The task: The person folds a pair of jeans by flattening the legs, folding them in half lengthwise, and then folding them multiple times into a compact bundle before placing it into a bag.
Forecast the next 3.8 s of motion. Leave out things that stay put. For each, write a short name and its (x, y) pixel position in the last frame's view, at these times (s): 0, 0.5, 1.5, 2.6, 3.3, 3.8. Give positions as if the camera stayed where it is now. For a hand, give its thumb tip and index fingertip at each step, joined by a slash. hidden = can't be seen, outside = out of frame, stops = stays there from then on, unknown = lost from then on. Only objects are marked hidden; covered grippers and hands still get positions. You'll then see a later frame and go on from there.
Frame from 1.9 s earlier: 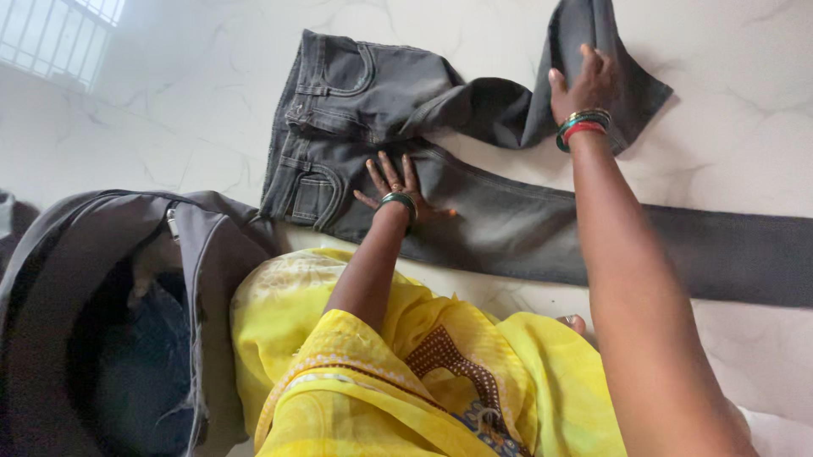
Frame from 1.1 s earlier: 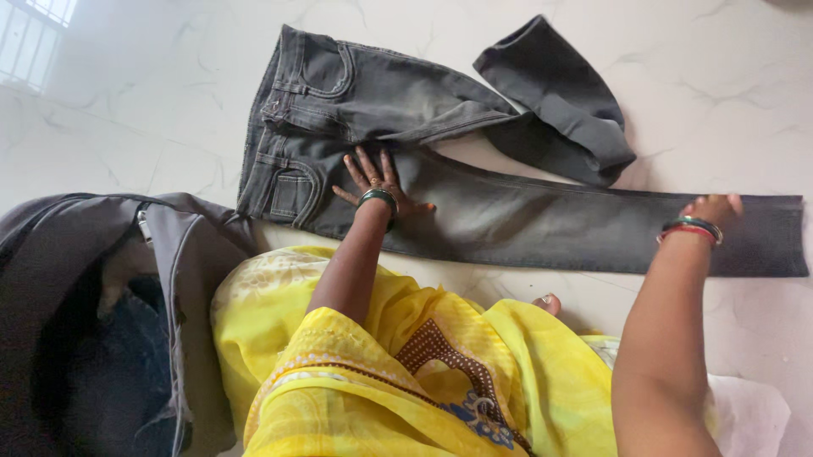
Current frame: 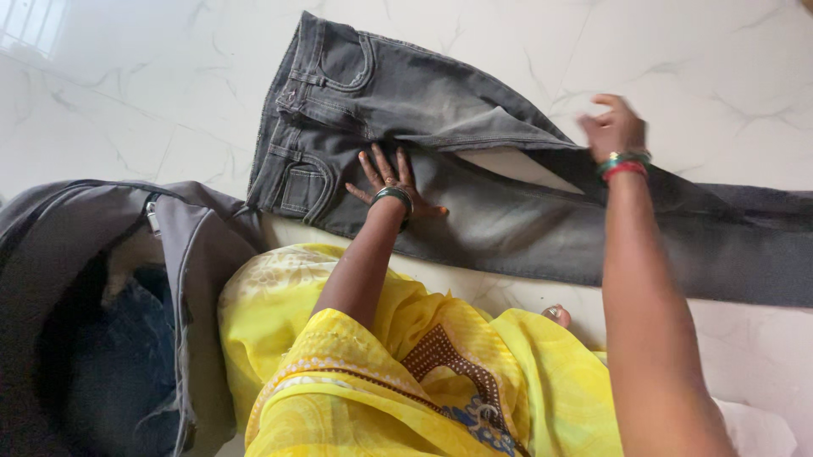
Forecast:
dark grey jeans: (489, 184) (474, 185) (522, 140) (549, 150) (516, 148) (522, 147)
left hand: (447, 216)/(399, 148) (446, 217)/(398, 148) (448, 213)/(397, 144) (527, 149)/(531, 107) (538, 169)/(544, 135) (536, 147)/(508, 121)
right hand: (584, 122)/(598, 107) (581, 64)/(608, 26) (546, 123)/(576, 95) (510, 146)/(523, 113) (735, 241)/(810, 217) (743, 181)/(782, 166)

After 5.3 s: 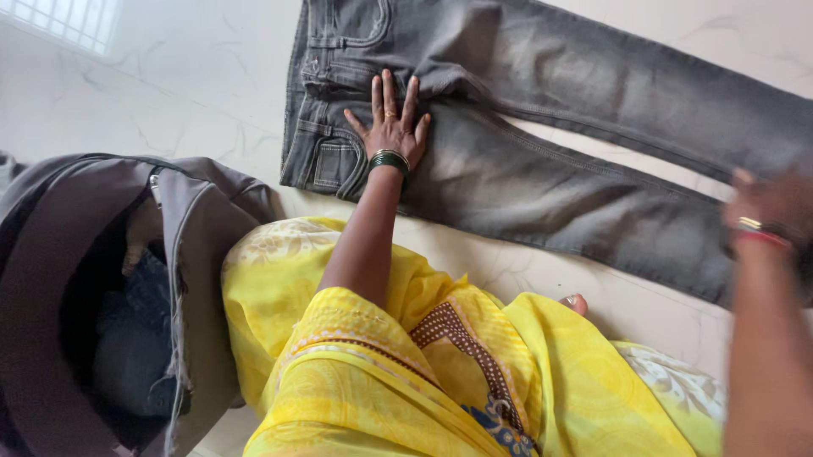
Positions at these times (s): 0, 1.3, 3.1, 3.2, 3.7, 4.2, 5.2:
dark grey jeans: (533, 146) (539, 170) (540, 126) (534, 120) (535, 161) (562, 186) (539, 176)
left hand: (428, 118)/(413, 78) (431, 120)/(409, 70) (394, 97)/(382, 64) (390, 92)/(377, 60) (439, 130)/(423, 71) (458, 178)/(441, 118) (403, 78)/(367, 52)
right hand: (696, 150)/(738, 128) outside (679, 146)/(735, 132) (604, 144)/(635, 112) (557, 86)/(579, 47) (534, 271)/(528, 229) (458, 215)/(465, 172)

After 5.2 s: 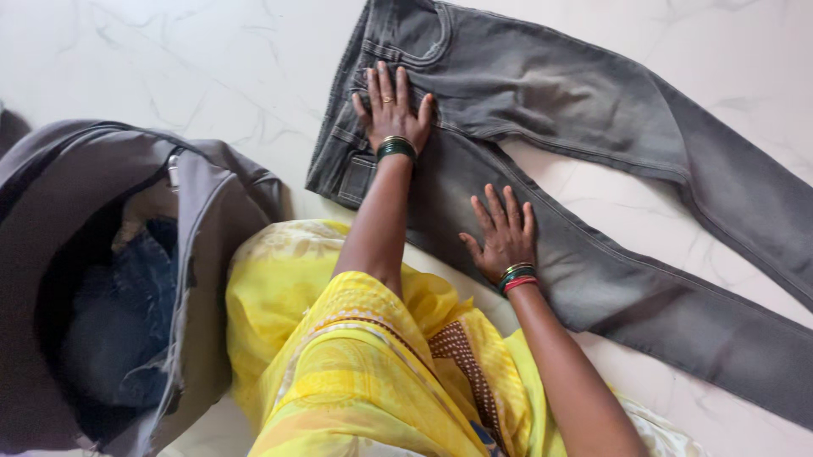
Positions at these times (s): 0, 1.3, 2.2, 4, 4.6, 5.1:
dark grey jeans: (546, 209) (555, 149) (583, 156) (562, 218) (597, 234) (591, 237)
left hand: (430, 98)/(399, 68) (445, 112)/(440, 76) (447, 113)/(446, 77) (498, 178)/(502, 141) (436, 206)/(450, 183) (435, 219)/(454, 202)
right hand: (464, 235)/(477, 195) (655, 138)/(699, 136) unknown

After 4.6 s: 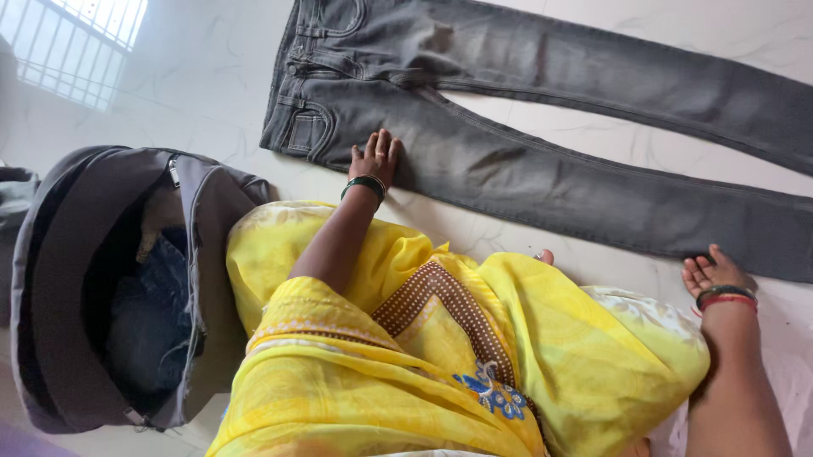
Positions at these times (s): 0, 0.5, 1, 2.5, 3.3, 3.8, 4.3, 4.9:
dark grey jeans: (533, 146) (527, 148) (509, 221) (513, 82) (522, 85) (528, 104) (519, 105) (465, 144)
left hand: (388, 161)/(395, 137) (383, 166)/(396, 148) (366, 196)/(373, 194) (391, 78)/(378, 40) (481, 116)/(499, 92) (455, 143)/(475, 124) (468, 145)/(470, 106) (376, 127)/(360, 102)
right hand: (710, 240)/(704, 254) (744, 252)/(733, 253) (797, 303)/(802, 313) unknown

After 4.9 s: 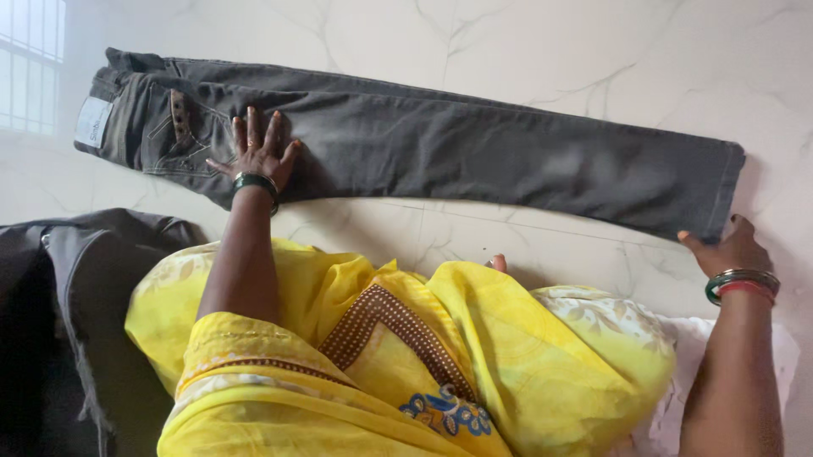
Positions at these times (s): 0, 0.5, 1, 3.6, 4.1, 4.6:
dark grey jeans: (406, 143) (397, 137) (390, 132) (403, 127) (400, 137) (433, 156)
left hand: (302, 142)/(279, 115) (427, 146)/(430, 108) (399, 104)/(401, 79) (292, 84)/(251, 44) (320, 114)/(291, 74) (295, 127)/(274, 89)
right hand: (691, 226)/(750, 208) (409, 174)/(418, 122) (654, 156)/(710, 135) unknown

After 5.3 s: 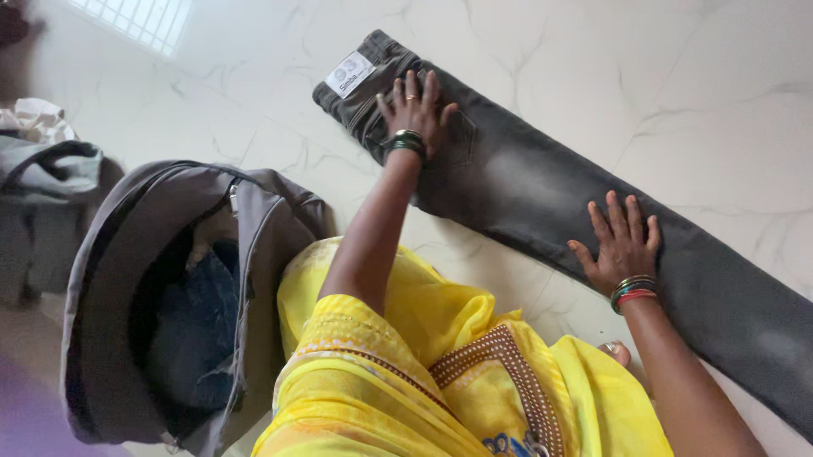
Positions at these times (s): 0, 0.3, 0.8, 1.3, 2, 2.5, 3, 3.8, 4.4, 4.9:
dark grey jeans: (597, 228) (597, 226) (600, 230) (602, 238) (651, 250) (656, 258) (652, 259) (693, 284) (645, 244) (583, 213)
left hand: (461, 112)/(443, 74) (440, 130)/(427, 90) (412, 118)/(389, 85) (376, 112)/(354, 117) (569, 281)/(591, 231) (542, 187)/(541, 151) (528, 178)/(526, 137) (604, 282)/(628, 221) (542, 251)/(571, 194) (558, 198)/(560, 159)
right hand: (573, 245)/(592, 204) (572, 243)/(591, 205) (571, 242)/(589, 202) (575, 248)/(594, 210) (664, 219)/(614, 210) (600, 225)/(647, 200) (531, 197)/(577, 163) (712, 251)/(715, 245) (732, 295)/(785, 286) (560, 214)/(597, 182)

